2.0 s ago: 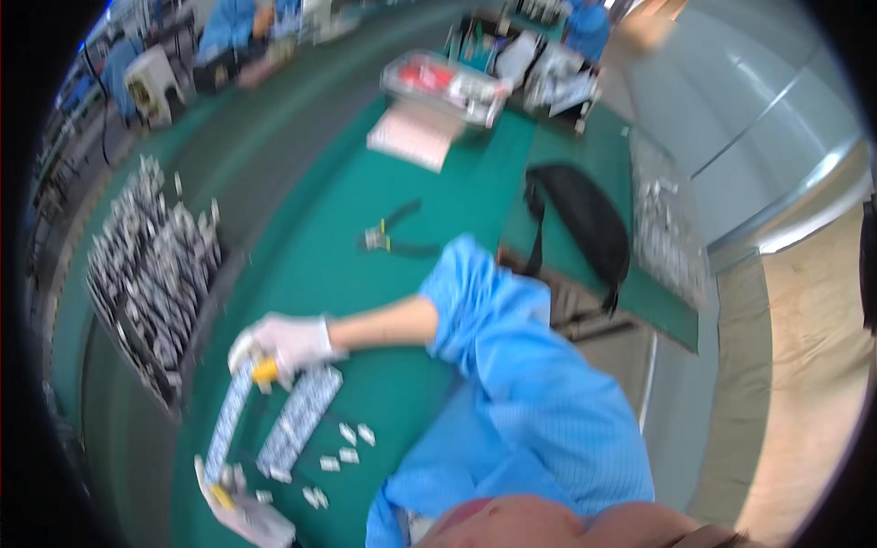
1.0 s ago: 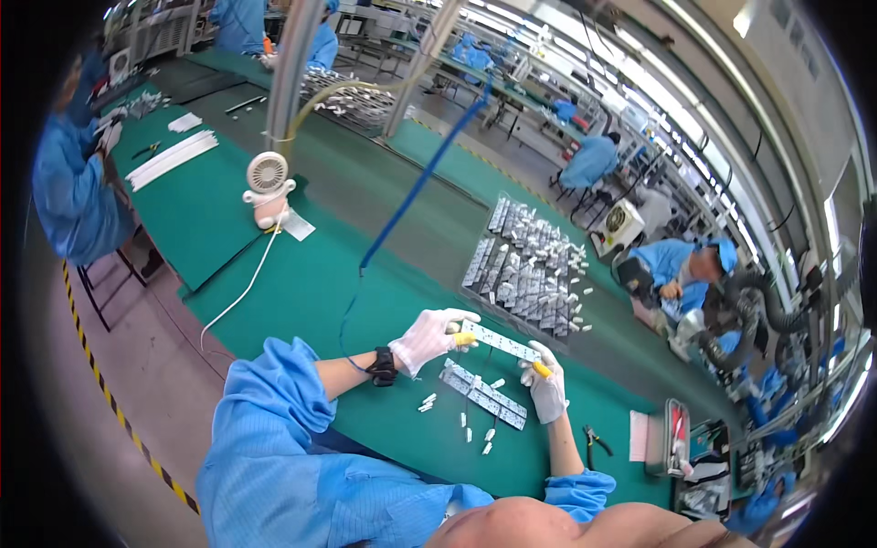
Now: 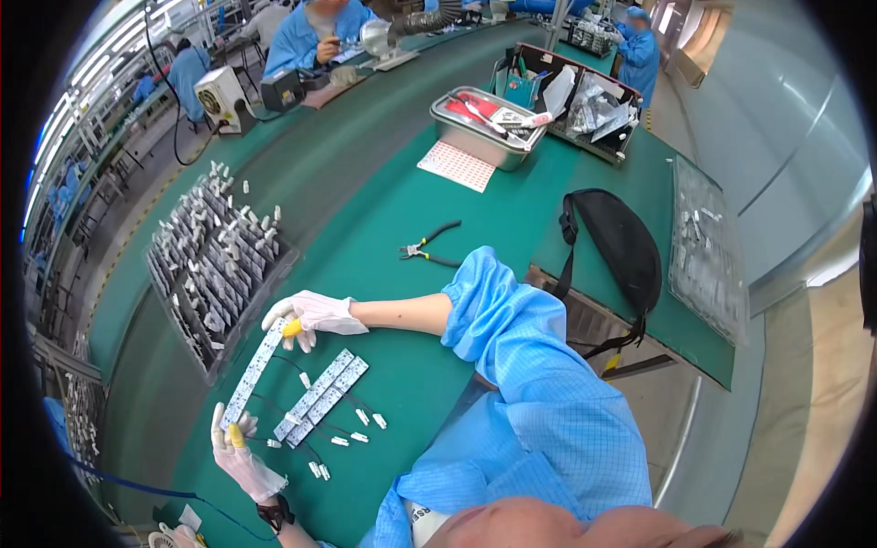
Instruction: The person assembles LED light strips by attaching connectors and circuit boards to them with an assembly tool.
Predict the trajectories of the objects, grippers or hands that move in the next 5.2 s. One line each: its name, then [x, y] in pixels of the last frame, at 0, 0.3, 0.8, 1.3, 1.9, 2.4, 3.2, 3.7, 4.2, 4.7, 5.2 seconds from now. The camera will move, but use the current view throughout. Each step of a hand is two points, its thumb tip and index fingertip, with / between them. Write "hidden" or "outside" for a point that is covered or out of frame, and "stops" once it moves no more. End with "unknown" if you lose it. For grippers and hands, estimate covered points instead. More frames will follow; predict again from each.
white LED circuit strip with connector wires: [252, 373] [250, 385] [257, 391] [264, 388] [259, 381] [255, 386] stops
left hand: [230, 423]/[219, 405] [230, 439]/[216, 421] [234, 447]/[212, 428] [237, 447]/[219, 428] [225, 420]/[213, 401] [224, 409]/[212, 390] [224, 413]/[212, 394] [227, 411]/[215, 392] [228, 413]/[217, 394] [229, 416]/[217, 398] [230, 420]/[218, 403]
right hand: [284, 333]/[265, 328] [288, 339]/[265, 334] [284, 345]/[275, 344] [288, 343]/[278, 342] [286, 346]/[273, 343] stops

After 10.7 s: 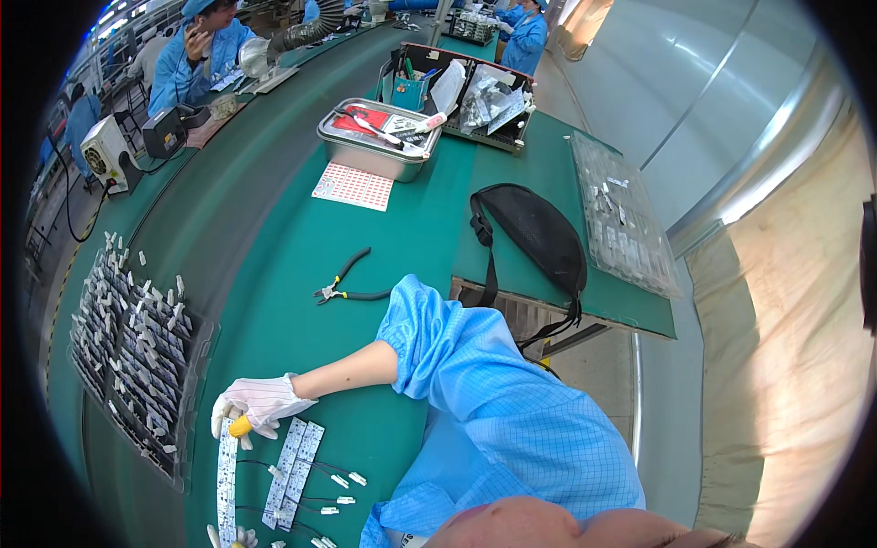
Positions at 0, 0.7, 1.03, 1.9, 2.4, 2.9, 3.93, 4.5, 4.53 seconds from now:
right hand: [238, 438]/[224, 436] [236, 431]/[226, 431] [236, 433]/[225, 433] [235, 437]/[224, 436] [235, 437]/[224, 437] [236, 433]/[224, 434] [216, 431]/[199, 397] [234, 430]/[206, 393] [233, 430]/[207, 394]

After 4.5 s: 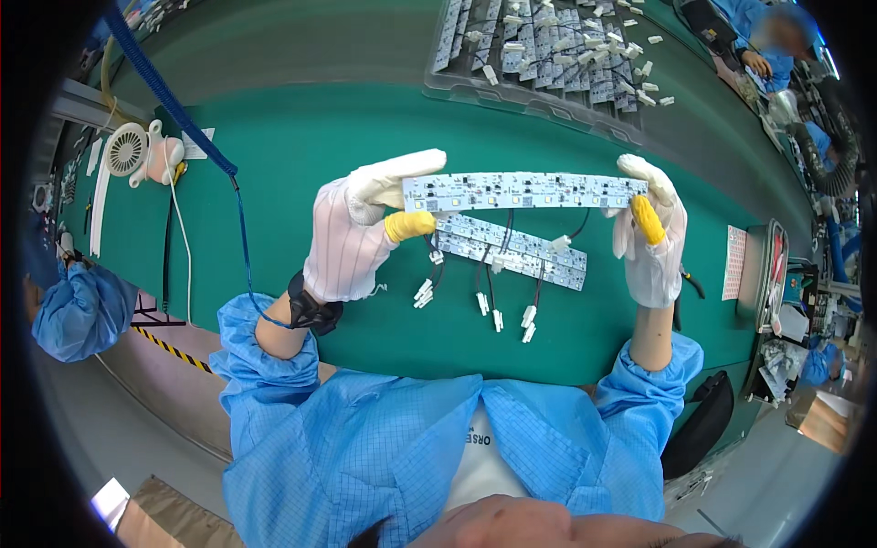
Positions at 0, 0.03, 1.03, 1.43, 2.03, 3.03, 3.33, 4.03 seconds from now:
left hand: [438, 224]/[428, 160] [439, 224]/[431, 158] [439, 247]/[425, 178] [432, 229]/[414, 167] [418, 225]/[399, 151] [434, 239]/[431, 163] [425, 238]/[422, 160] [395, 191]/[384, 144]
right hand: [670, 241]/[625, 157] [671, 241]/[624, 158] [655, 217]/[636, 173] [653, 219]/[640, 176] [636, 228]/[633, 184] [661, 225]/[632, 174] [663, 234]/[633, 181] [637, 243]/[626, 194]

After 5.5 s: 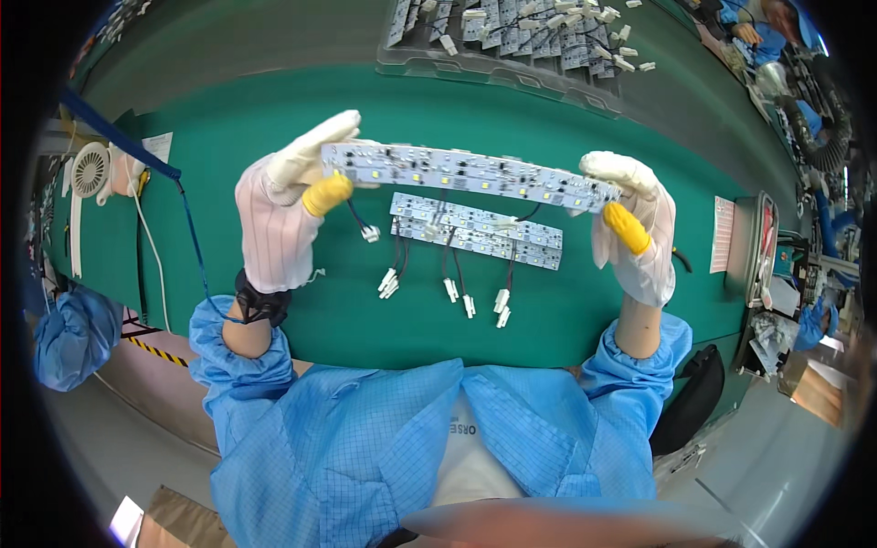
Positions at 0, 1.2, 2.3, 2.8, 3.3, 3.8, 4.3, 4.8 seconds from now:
white LED circuit strip with connector wires: [473, 171] [478, 175] [483, 172] [479, 156] [381, 60] [251, 10] stops
white LED circuit strip with connector wires: [478, 219] [478, 219] [478, 219] [478, 219] [478, 219] [473, 220] [487, 181] [479, 180]
left hand: [355, 182]/[348, 124] [341, 193]/[344, 131] [362, 190]/[372, 149] [335, 140]/[357, 123] [261, 101]/[282, 72] [371, 139]/[379, 91] [400, 224]/[390, 153] [392, 230]/[386, 158]
right hand: [616, 215]/[591, 160] [635, 210]/[587, 156] [636, 206]/[582, 154] [615, 187]/[566, 179] [576, 186]/[556, 137] [538, 228]/[525, 198] [610, 207]/[580, 144] [632, 213]/[596, 152]

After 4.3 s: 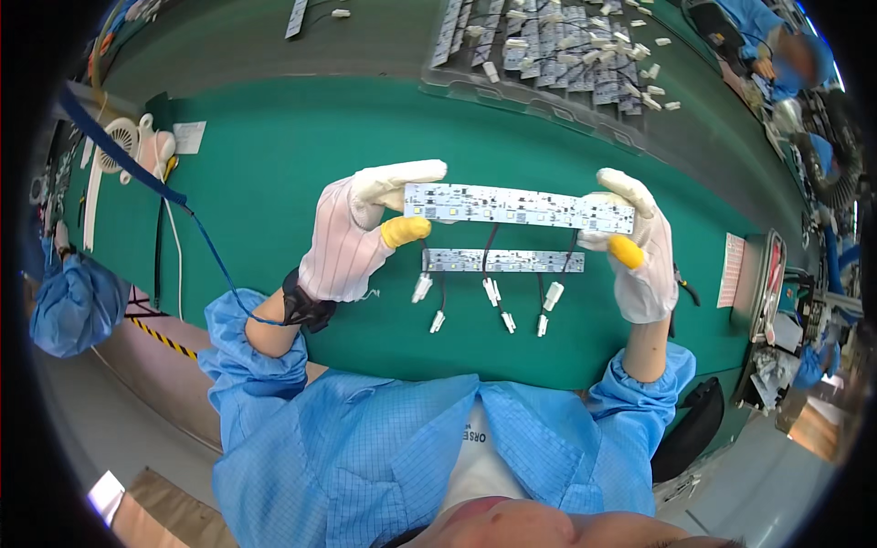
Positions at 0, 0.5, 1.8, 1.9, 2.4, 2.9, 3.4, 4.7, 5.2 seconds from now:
white LED circuit strip with connector wires: [521, 207] [514, 206] [518, 216] [520, 217] [534, 227] [520, 212] [516, 213] [467, 176] [467, 169]
left hand: [435, 241]/[428, 171] [429, 245]/[424, 175] [390, 225]/[393, 154] [390, 223]/[393, 153] [429, 263]/[439, 226] [400, 227]/[400, 163] [394, 224]/[388, 153] [332, 169]/[345, 119] [332, 172]/[337, 108]
right hand: [632, 239]/[606, 177] [650, 246]/[619, 185] [631, 246]/[623, 207] [635, 250]/[622, 205] [554, 230]/[615, 154] [636, 230]/[634, 190] [632, 243]/[631, 199] [584, 221]/[571, 196] [588, 220]/[572, 197]

